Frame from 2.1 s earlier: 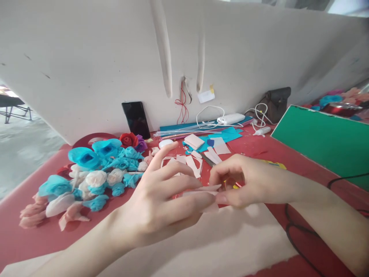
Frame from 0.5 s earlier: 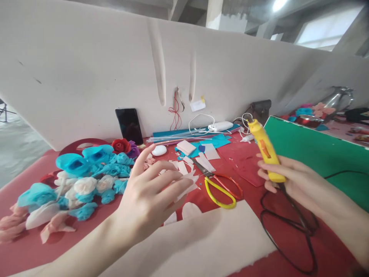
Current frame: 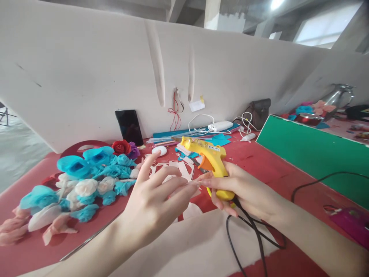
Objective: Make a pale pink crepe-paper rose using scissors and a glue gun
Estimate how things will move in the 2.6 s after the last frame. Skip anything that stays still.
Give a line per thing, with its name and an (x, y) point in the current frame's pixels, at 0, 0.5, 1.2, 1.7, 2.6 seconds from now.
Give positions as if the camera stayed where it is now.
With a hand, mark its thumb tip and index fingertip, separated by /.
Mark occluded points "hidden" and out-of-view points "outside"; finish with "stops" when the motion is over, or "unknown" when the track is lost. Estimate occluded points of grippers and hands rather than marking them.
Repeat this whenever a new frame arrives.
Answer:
pale pink crepe-paper rosebud: (195, 186) (195, 188) (184, 187) (166, 176) (162, 178)
yellow glue gun: (212, 158) (206, 159) (237, 136) (243, 156) (248, 157)
left hand: (185, 188)/(197, 189) (184, 189)/(200, 189) (184, 180)/(184, 186) (174, 170)/(168, 178) (171, 172)/(165, 177)
right hand: (201, 181)/(204, 179) (199, 185)/(200, 173) (221, 157)/(233, 160) (221, 184)/(234, 177) (224, 179)/(234, 181)

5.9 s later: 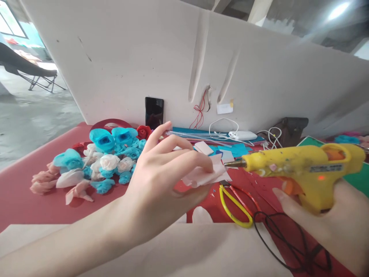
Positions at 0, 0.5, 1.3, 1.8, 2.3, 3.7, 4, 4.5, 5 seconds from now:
pale pink crepe-paper rosebud: (205, 175) (200, 176) (207, 185) (223, 203) (224, 203) (220, 180) stops
yellow glue gun: (308, 171) (301, 151) (264, 183) stops
left hand: (211, 172)/(206, 176) (203, 173)/(203, 180) (213, 183)/(212, 190) (220, 198)/(229, 204) (220, 199)/(236, 204) (224, 196)/(220, 155) (224, 196)/(220, 156) (227, 196)/(219, 162) (229, 194)/(226, 169)
right hand: (277, 189)/(295, 199) (272, 169)/(286, 175) (259, 172)/(261, 170) (237, 206)/(224, 189) (239, 202)/(231, 200) (237, 201)/(238, 206) (236, 198)/(238, 206) stops

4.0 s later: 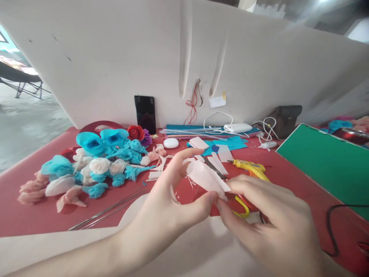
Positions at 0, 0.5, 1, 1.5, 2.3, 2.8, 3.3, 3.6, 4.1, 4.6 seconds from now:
pale pink crepe-paper rosebud: (206, 177) (205, 178) (206, 178) (208, 178) (206, 181) (204, 180) (204, 181) (204, 181) (202, 177) (202, 185)
left hand: (213, 191)/(207, 151) (215, 191)/(207, 157) (217, 189)/(214, 164) (210, 183)/(213, 167) (220, 198)/(229, 196) (217, 198)/(225, 198) (221, 199)/(226, 204) (222, 204)/(223, 207) (224, 201)/(228, 196) (222, 208)/(218, 200)
right hand: (224, 192)/(227, 200) (221, 193)/(224, 201) (222, 193)/(225, 200) (224, 194)/(229, 202) (230, 196)/(227, 195) (230, 194)/(227, 183) (240, 195)/(231, 196) (238, 193)/(229, 196) (238, 193)/(235, 188) (228, 200)/(228, 194)

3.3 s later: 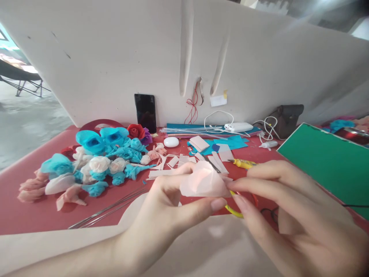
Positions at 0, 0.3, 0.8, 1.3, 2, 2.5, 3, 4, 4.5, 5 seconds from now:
pale pink crepe-paper rosebud: (205, 181) (205, 180) (203, 176) (202, 185) (208, 199) (208, 204) (208, 204) (208, 206) (207, 201) (207, 191)
left hand: (222, 199)/(227, 204) (223, 204)/(224, 206) (225, 201)/(229, 195) (223, 208)/(219, 200) (223, 214)/(224, 185) (216, 203)/(231, 202) (226, 211)/(228, 202) (213, 203)/(227, 215) (215, 199)/(235, 206) (213, 198)/(220, 188)
right hand: (241, 194)/(232, 196) (239, 192)/(230, 196) (239, 193)/(236, 187) (229, 200)/(229, 194) (237, 198)/(230, 199) (239, 202)/(235, 205) (236, 203)/(237, 203) (228, 212)/(232, 206) (247, 192)/(241, 192) (263, 160)/(264, 160)

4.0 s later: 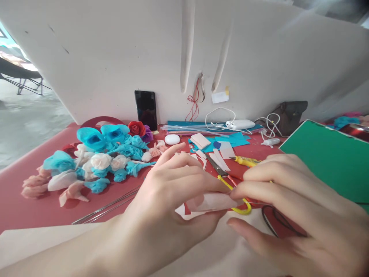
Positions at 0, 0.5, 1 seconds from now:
pale pink crepe-paper rosebud: (210, 202) (210, 197) (210, 187)
left hand: (216, 200)/(231, 211) (217, 196)/(239, 203) (215, 195)/(222, 185)
right hand: (231, 209)/(235, 202) (251, 188)/(246, 189) (267, 156)/(267, 156)

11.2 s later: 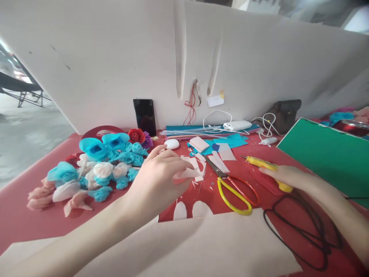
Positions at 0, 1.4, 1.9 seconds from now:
pale pink crepe-paper rosebud: (188, 174) (209, 202) (209, 201)
left hand: (187, 173)/(196, 178) (216, 208)/(229, 208) (223, 205)/(224, 210)

